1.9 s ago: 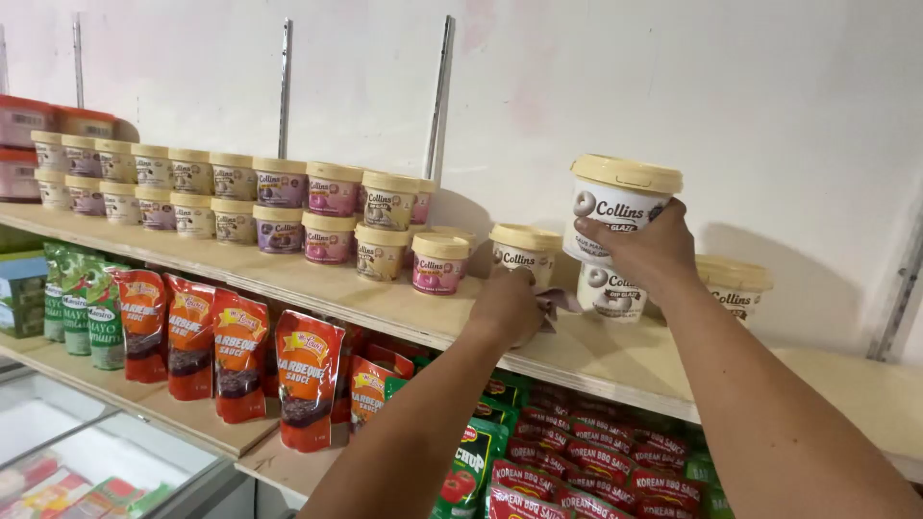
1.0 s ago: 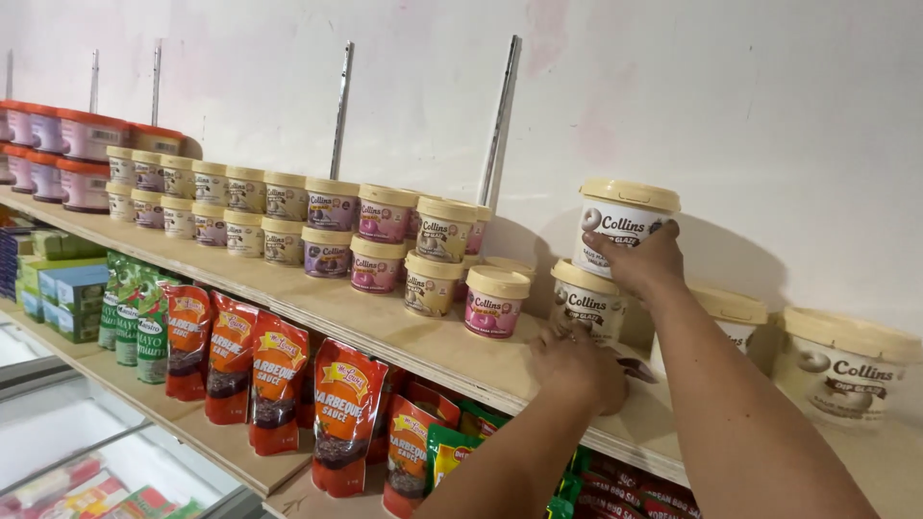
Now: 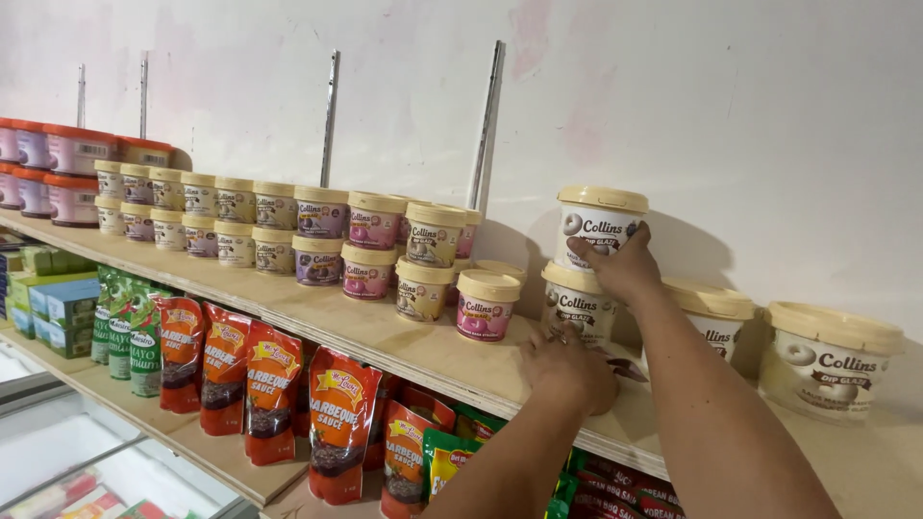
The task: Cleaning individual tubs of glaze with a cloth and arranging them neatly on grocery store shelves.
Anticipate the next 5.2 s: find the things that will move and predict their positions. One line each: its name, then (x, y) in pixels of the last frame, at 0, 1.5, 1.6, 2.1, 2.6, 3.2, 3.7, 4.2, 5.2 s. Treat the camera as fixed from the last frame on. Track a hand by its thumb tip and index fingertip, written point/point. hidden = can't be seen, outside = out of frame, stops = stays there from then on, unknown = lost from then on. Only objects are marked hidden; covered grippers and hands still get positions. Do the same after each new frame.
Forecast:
mauve cleaning cloth: (623, 369) (723, 415) (800, 455) outside outside outside outside outside outside
left hand: (598, 370)/(574, 333) (696, 414)/(670, 397) (786, 459)/(745, 430) outside outside unknown
right hand: (570, 245)/(639, 227) (882, 418)/outside (915, 452)/outside outside outside outside outside outside outside

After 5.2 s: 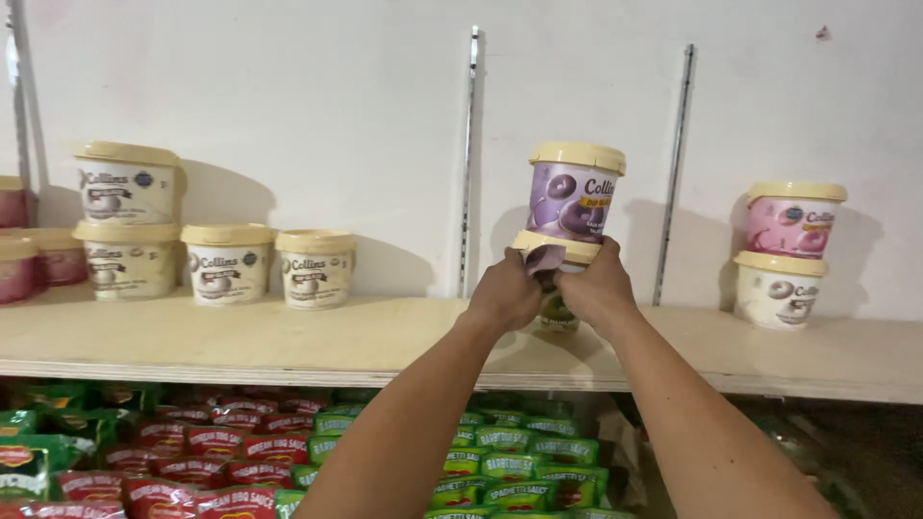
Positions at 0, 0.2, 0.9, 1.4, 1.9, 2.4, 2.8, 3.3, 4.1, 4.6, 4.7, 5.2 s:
mauve cleaning cloth: (544, 261) (520, 270) (579, 269) (727, 301) (801, 295) (785, 295) (774, 307) (778, 276) (681, 249) (628, 293) (610, 283) (459, 290)
purple Collins taro glaze tub: (574, 192) (546, 202) stops
green Collins glaze tub: (558, 283) (537, 291) (505, 282) (532, 291) stops
pink Collins strawberry glaze tub: (793, 219) (793, 219) (793, 219) (793, 219) (793, 219) (793, 219) (814, 224) (813, 228) (712, 207) (699, 205) (681, 205) (681, 205)
white Collins glaze tub with doughnut picture: (777, 291) (777, 291) (777, 291) (777, 291) (777, 291) (782, 278) (792, 290) (802, 311) (704, 315) (673, 312) (665, 306) (665, 306)
left hand: (541, 275)/(513, 262) (518, 287)/(497, 272) (565, 277)/(558, 226) (715, 308)/(714, 276) (791, 300)/(781, 273) (777, 305)/(760, 276) (771, 313)/(746, 292) (778, 289)/(753, 261) (693, 267)/(674, 274) (632, 307)/(629, 277) (608, 292)/(605, 266) (458, 287)/(436, 282)
right hand: (556, 275)/(596, 241) (530, 285)/(576, 245) (560, 289)/(562, 245) (715, 307)/(773, 237) (777, 312)/(844, 249) (761, 283)/(848, 265) (768, 277)/(832, 271) (775, 292)/(851, 278) (686, 292)/(759, 269) (660, 279)/(770, 235) (640, 267)/(729, 205) (498, 235)/(598, 196)

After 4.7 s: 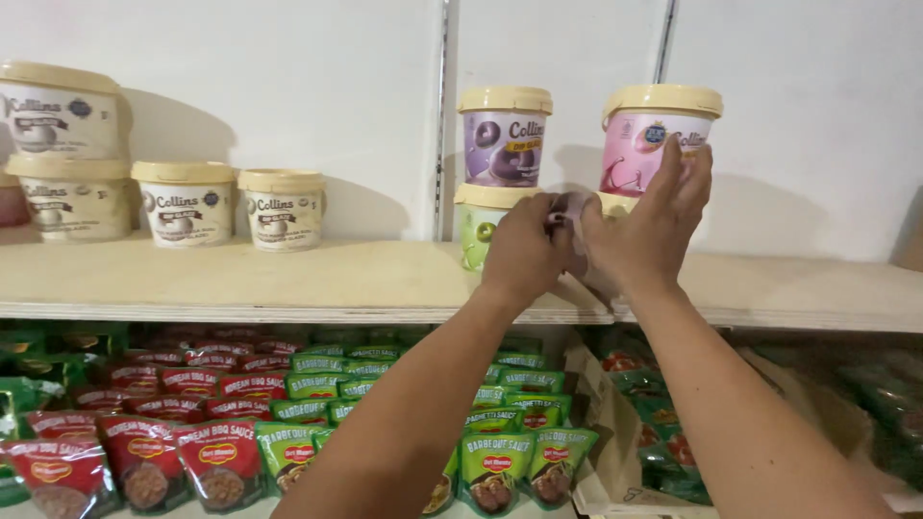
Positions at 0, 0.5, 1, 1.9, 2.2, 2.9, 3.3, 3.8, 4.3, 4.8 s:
mauve cleaning cloth: (565, 216) (419, 226) (394, 248) (220, 136) (317, 151) (283, 159) (296, 181) (301, 249) (283, 259) (194, 272)
purple Collins taro glaze tub: (505, 137) (503, 132) (485, 109) (344, 211) (367, 220) (369, 210) (377, 232) (382, 234) (358, 226) (353, 219)
left hand: (563, 225)/(561, 200) (418, 223)/(395, 219) (358, 207)/(342, 216) (224, 147)/(249, 158) (295, 150)/(309, 170) (262, 149)/(283, 178) (288, 204)/(280, 208) (305, 246)/(280, 248) (285, 258)/(260, 264) (283, 266)/(280, 266)
right hand: (595, 200)/(678, 135) (458, 170)/(557, 130) (428, 142)/(510, 113) (321, 276)/(372, 193) (317, 269)/(376, 193) (320, 265)/(387, 198) (315, 266)/(408, 232) (338, 248)/(440, 203) (318, 243)/(380, 172) (322, 235)/(370, 185)

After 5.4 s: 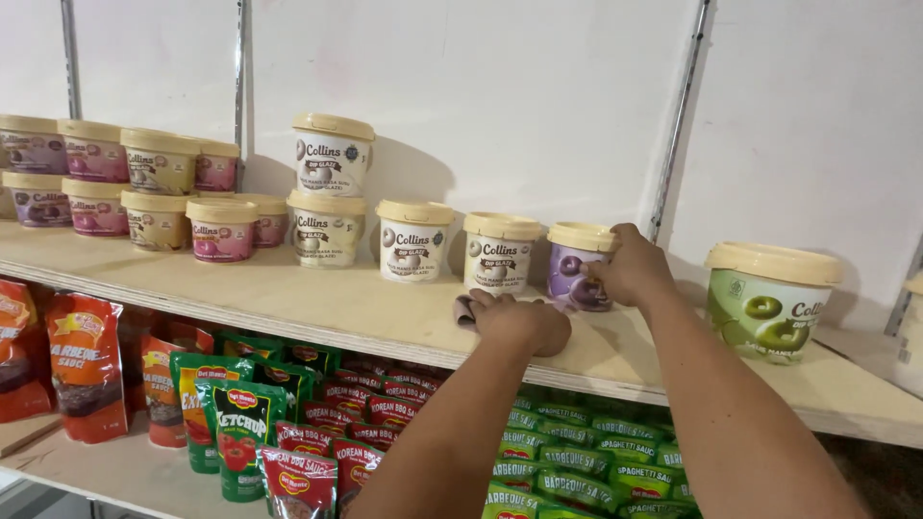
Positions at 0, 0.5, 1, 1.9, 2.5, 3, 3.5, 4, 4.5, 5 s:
mauve cleaning cloth: (467, 310) (466, 309) (463, 313) (464, 310) (558, 318) (791, 375) hidden hidden hidden hidden
green Collins glaze tub: (767, 301) (767, 301) (767, 301) (767, 301) (767, 301) (775, 289) (773, 313) (751, 308) (711, 290) (688, 280)
left hand: (551, 321)/(531, 304) (553, 313)/(538, 301) (550, 316)/(536, 301) (548, 310)/(529, 306) (543, 317)/(534, 321) (794, 363)/(800, 360) (796, 237)/(802, 231) (706, 325)/(674, 313) (680, 349)/(645, 339) (679, 354)/(643, 340)
right hand: (583, 271)/(618, 231) (579, 267)/(615, 231) (591, 257)/(606, 235) (592, 270)/(626, 216) (749, 296)/(794, 246) (745, 322)/(884, 283) (740, 334)/(850, 284) (742, 326)/(860, 263) (705, 314)/(782, 246) (681, 304)/(765, 233)

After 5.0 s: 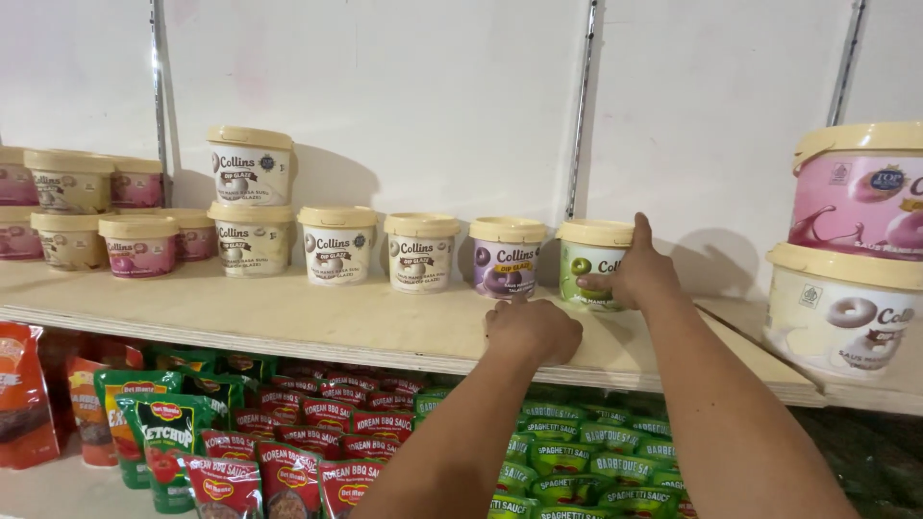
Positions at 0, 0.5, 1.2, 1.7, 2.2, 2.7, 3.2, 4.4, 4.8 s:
mauve cleaning cloth: hidden hidden hidden hidden (804, 259) (851, 260) (731, 280) (685, 224) hidden
pink Collins strawberry glaze tub: (862, 190) (862, 190) (862, 190) (862, 190) (867, 195) (876, 183) (777, 196) (638, 295) (641, 304)
left hand: (567, 333)/(543, 323) (564, 333)/(541, 326) (569, 324)/(539, 317) (590, 308)/(601, 298) (817, 223)/(807, 206) (848, 210)/(846, 218) (723, 221)/(716, 198) (689, 193)/(660, 220) (712, 267)/(682, 256)
right hand: (579, 286)/(651, 215) (594, 278)/(624, 215) (597, 280)/(652, 213) (734, 276)/(747, 239) (845, 268)/outside (874, 259)/outside (749, 261)/(878, 211) (606, 339)/(699, 283) (604, 337)/(699, 280)

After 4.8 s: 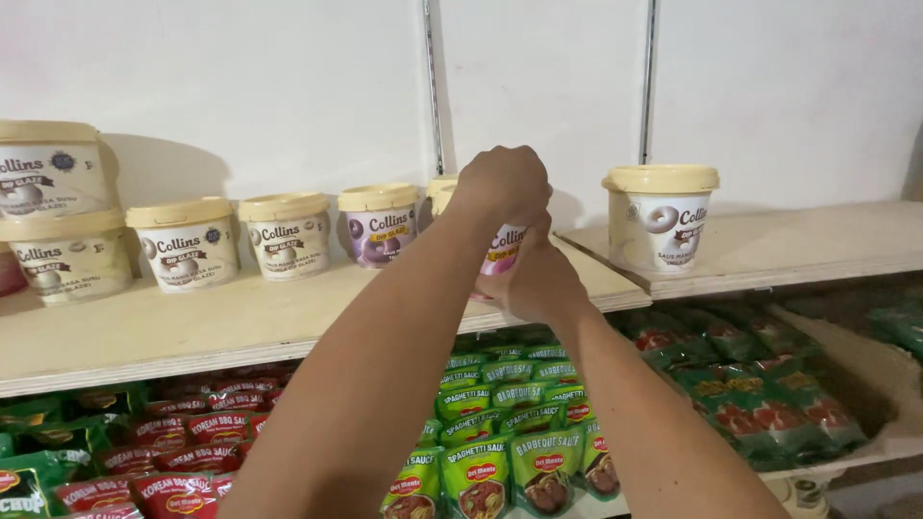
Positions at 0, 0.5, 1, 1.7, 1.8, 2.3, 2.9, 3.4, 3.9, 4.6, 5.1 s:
mauve cleaning cloth: hidden hidden hidden (144, 317) (144, 309) (141, 323) (148, 324) (145, 322) (141, 323) (153, 318) (364, 305)
pink Collins strawberry glaze tub: (503, 247) (487, 243) (371, 229) (178, 155) (165, 155) (135, 163) (141, 166) (135, 166) (125, 168) (133, 168) (133, 168)
left hand: (545, 201)/(523, 195) (416, 207)/(397, 204) (319, 269)/(332, 252) (170, 253)/(123, 200) (165, 251)/(116, 200) (152, 265)/(103, 214) (159, 275)/(85, 223) (151, 278)/(83, 222) (147, 278)/(87, 222) (234, 309)/(236, 299) (432, 309)/(442, 288)
right hand: (462, 284)/(540, 215) (468, 283)/(532, 225) (328, 271)/(418, 206) (119, 198)/(231, 138) (107, 196)/(215, 137) (80, 201)/(188, 145) (94, 203)/(200, 146) (100, 211)/(194, 165) (114, 232)/(191, 161) (317, 305)/(348, 262) (490, 268)/(508, 238)

